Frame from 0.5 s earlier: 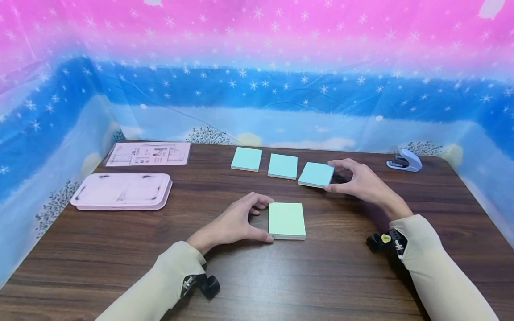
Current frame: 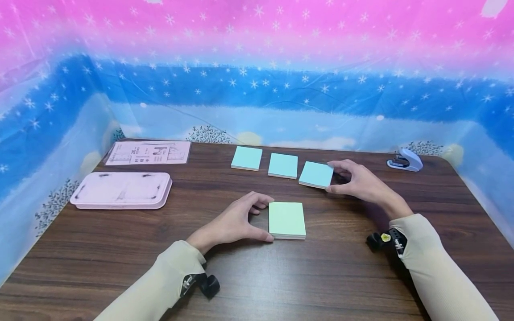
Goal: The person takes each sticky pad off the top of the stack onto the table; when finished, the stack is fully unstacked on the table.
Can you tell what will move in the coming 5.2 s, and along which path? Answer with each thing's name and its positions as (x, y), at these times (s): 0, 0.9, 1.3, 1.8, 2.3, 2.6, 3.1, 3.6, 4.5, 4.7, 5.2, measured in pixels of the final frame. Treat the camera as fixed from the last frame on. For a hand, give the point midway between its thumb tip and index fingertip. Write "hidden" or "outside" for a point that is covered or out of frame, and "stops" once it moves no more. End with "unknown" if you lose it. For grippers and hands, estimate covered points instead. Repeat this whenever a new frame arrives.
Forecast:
right hand: (319, 175) (320, 176) (319, 176) (320, 172) (316, 175) (309, 183) (299, 197) (292, 214) stops

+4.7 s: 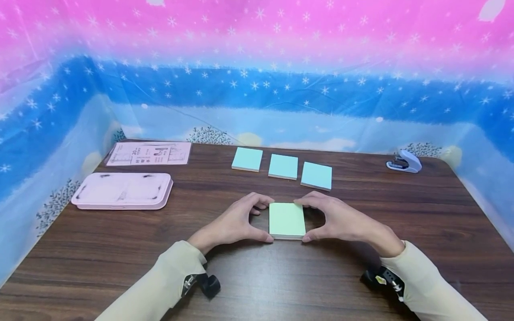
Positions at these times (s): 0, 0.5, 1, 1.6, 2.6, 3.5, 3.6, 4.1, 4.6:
light green sticky note pad: (287, 219) (287, 219) (288, 218) (295, 217) (315, 195) (340, 181) (341, 181) (348, 182) (351, 185)
right hand: (290, 216) (291, 216) (292, 215) (299, 213) (318, 196) (343, 184) (344, 183) (350, 183) (352, 185)

